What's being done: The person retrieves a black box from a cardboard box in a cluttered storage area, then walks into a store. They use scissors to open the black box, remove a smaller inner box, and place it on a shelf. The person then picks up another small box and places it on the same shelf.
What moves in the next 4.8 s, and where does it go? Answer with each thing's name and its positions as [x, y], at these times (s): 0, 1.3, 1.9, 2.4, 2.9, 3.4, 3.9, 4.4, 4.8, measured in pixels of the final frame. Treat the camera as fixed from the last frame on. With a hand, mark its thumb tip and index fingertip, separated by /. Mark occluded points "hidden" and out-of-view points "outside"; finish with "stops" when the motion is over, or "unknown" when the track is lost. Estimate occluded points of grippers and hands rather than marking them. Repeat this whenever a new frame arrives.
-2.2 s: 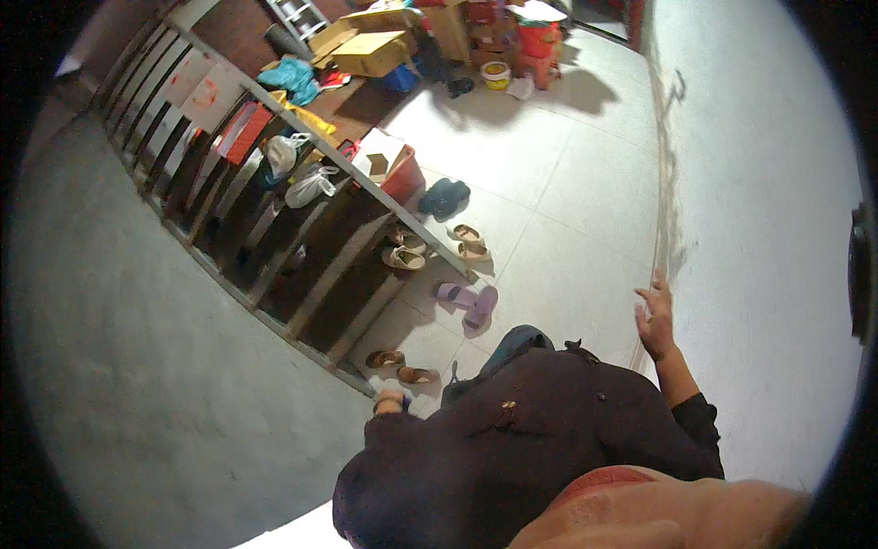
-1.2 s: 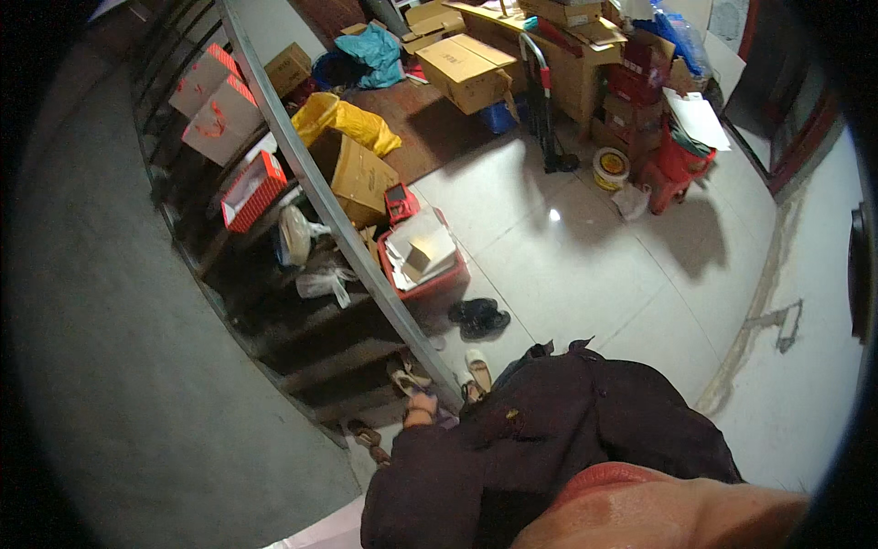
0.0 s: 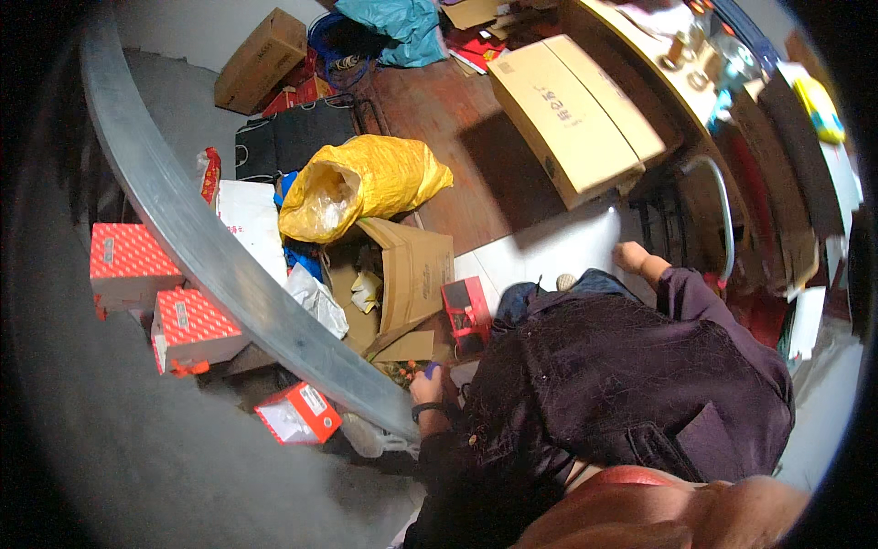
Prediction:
purple cloth: [431, 371] [315, 111] [279, 92] [263, 89] [249, 62] hidden hidden hidden hidden
large brown cardboard box: [261, 60] [261, 60] [261, 60] [254, 58] [243, 57] [258, 71] [263, 69] [255, 57] [258, 58]
left hand: [438, 365]/[426, 375] [305, 107]/[304, 116] [274, 93]/[274, 101] [257, 90]/[258, 98] [244, 63]/[246, 70] [249, 51]/[252, 55] stops
right hand: [612, 258]/[618, 260] [474, 30]/[479, 30] [373, 25]/[379, 24] [281, 25]/[283, 23] [251, 33]/[251, 38] [256, 57]/[255, 59] [254, 55]/[256, 54] [251, 25]/[251, 24] [249, 27]/[250, 25]

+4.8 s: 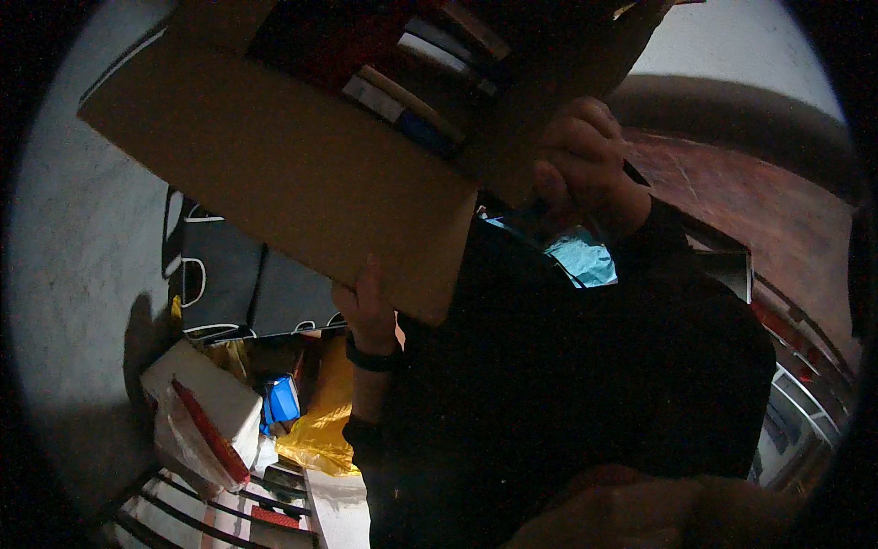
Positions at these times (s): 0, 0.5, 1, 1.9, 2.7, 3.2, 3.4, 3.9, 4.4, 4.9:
long black box: hidden hidden hidden hidden outside [757, 27] [721, 57] [347, 301] [434, 485] [437, 500]
purple cloth: hidden hidden hidden hidden hidden [447, 292] [430, 367] [413, 445] hidden hidden
large brown cardboard box: [377, 117] [371, 84] [359, 75] [342, 143] [336, 96] [384, 40] [363, 55] [363, 55] hidden hidden
left hand: [378, 263]/[361, 241] [367, 259]/[355, 238] [368, 252]/[353, 225] [377, 308]/[360, 294] [384, 269]/[368, 247] [469, 303]/[443, 249] [418, 338]/[407, 320] [391, 447]/[389, 443] [439, 489]/[437, 481] [442, 501]/[444, 498]
right hand: [527, 166]/[537, 161] [513, 167]/[525, 158] [421, 92]/[398, 65] [347, 33]/[352, 23] outside [788, 180]/[802, 157] [767, 242]/[785, 214] [327, 282]/[299, 260] [413, 494]/[403, 491] [410, 508]/[409, 502]

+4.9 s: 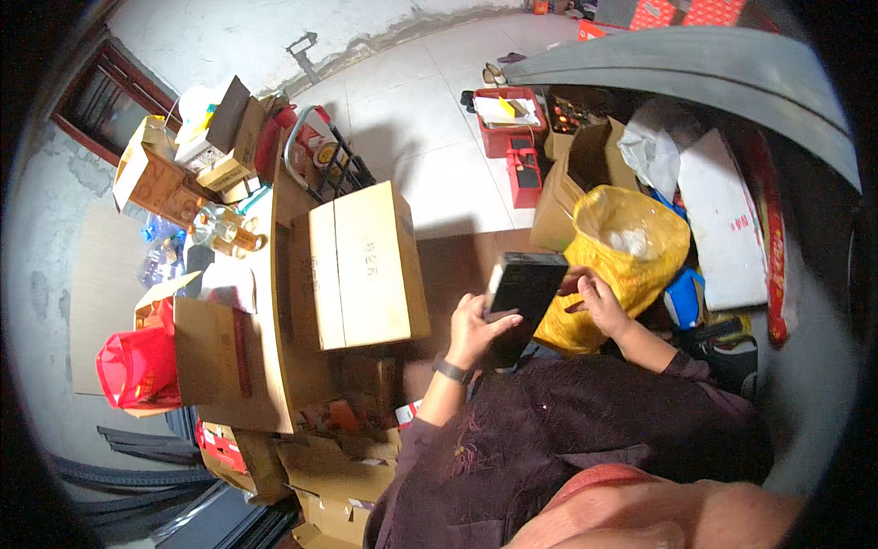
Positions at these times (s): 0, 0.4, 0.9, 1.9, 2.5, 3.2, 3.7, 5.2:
long black box: [519, 307] [390, 192] [363, 109] outside outside outside outside [660, 13]
left hand: [517, 319]/[495, 306] [395, 190]/[376, 197] [365, 110]/[347, 115] outside outside outside outside outside
right hand: [577, 280]/[568, 275] [506, 175]/[504, 179] [497, 130]/[500, 134] outside/[418, 2] outside outside outside [659, 11]/[661, 14]

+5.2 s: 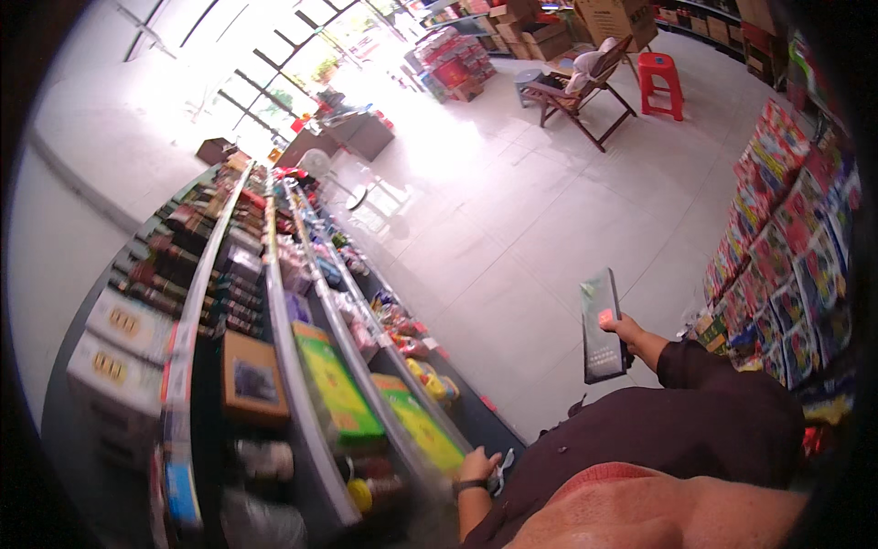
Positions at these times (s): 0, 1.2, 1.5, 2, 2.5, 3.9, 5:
long black box: [602, 325] [526, 181] [473, 145] [436, 134] [410, 128] [326, 129] [308, 146]
left hand: [501, 454]/[482, 448] [426, 254]/[421, 261] [420, 244]/[419, 254] [384, 203]/[381, 207] [382, 204]/[383, 212] [325, 131]/[325, 133] [303, 144]/[305, 147]
right hand: [600, 326]/[599, 319] [529, 185]/[535, 184] [473, 148]/[476, 144] [487, 152]/[495, 151] [411, 128]/[414, 125] [328, 125]/[328, 126] [329, 124]/[329, 122]

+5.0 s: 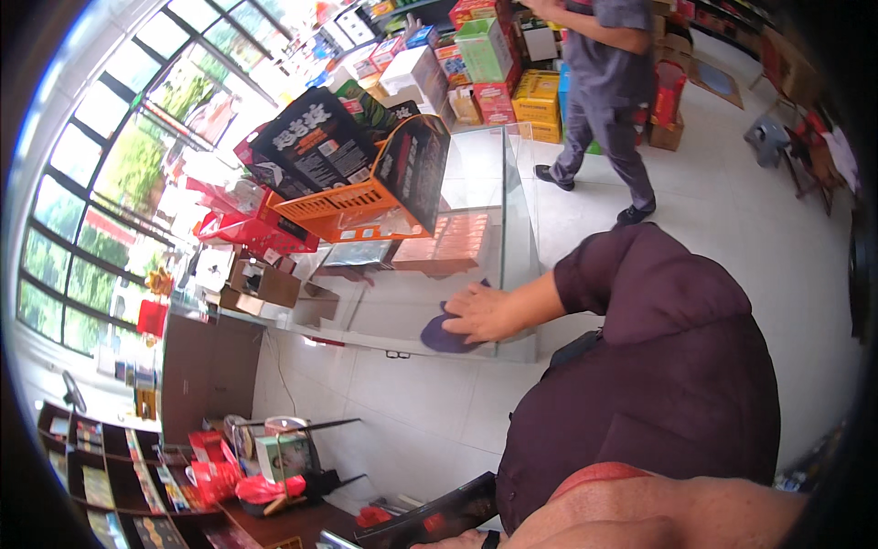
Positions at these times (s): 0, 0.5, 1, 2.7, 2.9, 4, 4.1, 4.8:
long black box: [428, 519] [360, 507] [327, 534] [200, 405] [196, 399] [188, 391] [190, 393] [179, 402]
purple cloth: [450, 329] [416, 355] [320, 422] [207, 351] [204, 341] [173, 312] [172, 319] [160, 368]
left hand: [405, 539]/[400, 527] [330, 521]/[336, 505] [315, 540]/[326, 531] [199, 401]/[202, 402] [195, 395]/[198, 395] [184, 401]/[187, 393] [185, 403]/[188, 395] [177, 402]/[180, 398]
right hand: [469, 343]/[452, 327] [434, 373]/[420, 359] [329, 422]/[323, 417] [209, 354]/[211, 352] [205, 342]/[208, 339] [174, 314]/[173, 310] [174, 320]/[173, 317] [165, 372]/[163, 369]

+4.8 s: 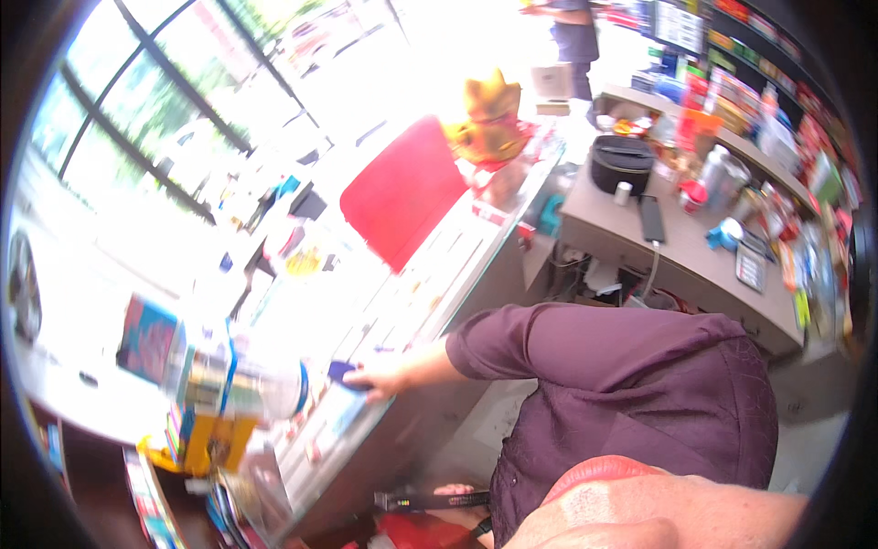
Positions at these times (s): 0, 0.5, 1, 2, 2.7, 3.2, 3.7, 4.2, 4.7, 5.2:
long black box: [432, 501] [423, 420] [469, 379] [490, 366] [464, 390] [473, 403] [472, 400] [460, 395] [474, 394] [481, 396]
purple cloth: [346, 375] [366, 375] stops
yellow-handled scissors: hidden [640, 124] [632, 117] [652, 109] [566, 282] [539, 329] [585, 276] [574, 266] [562, 282] [553, 299]
left hand: [414, 497]/[442, 491] [405, 417]/[441, 418] [452, 385]/[483, 385] [461, 370]/[482, 361] [422, 409]/[439, 386] [438, 424]/[464, 417] [444, 415]/[468, 410] [450, 406]/[442, 406] [429, 384]/[431, 381] [448, 378]/[446, 387]
right hand: [369, 394]/[355, 377] [565, 204]/[561, 201] [619, 134]/[621, 135] [647, 121]/[645, 123] [591, 304]/[524, 276] [590, 322]/[516, 295] [569, 329]/[511, 298] [548, 331]/[498, 299] [544, 336]/[503, 300] [543, 348]/[503, 315]

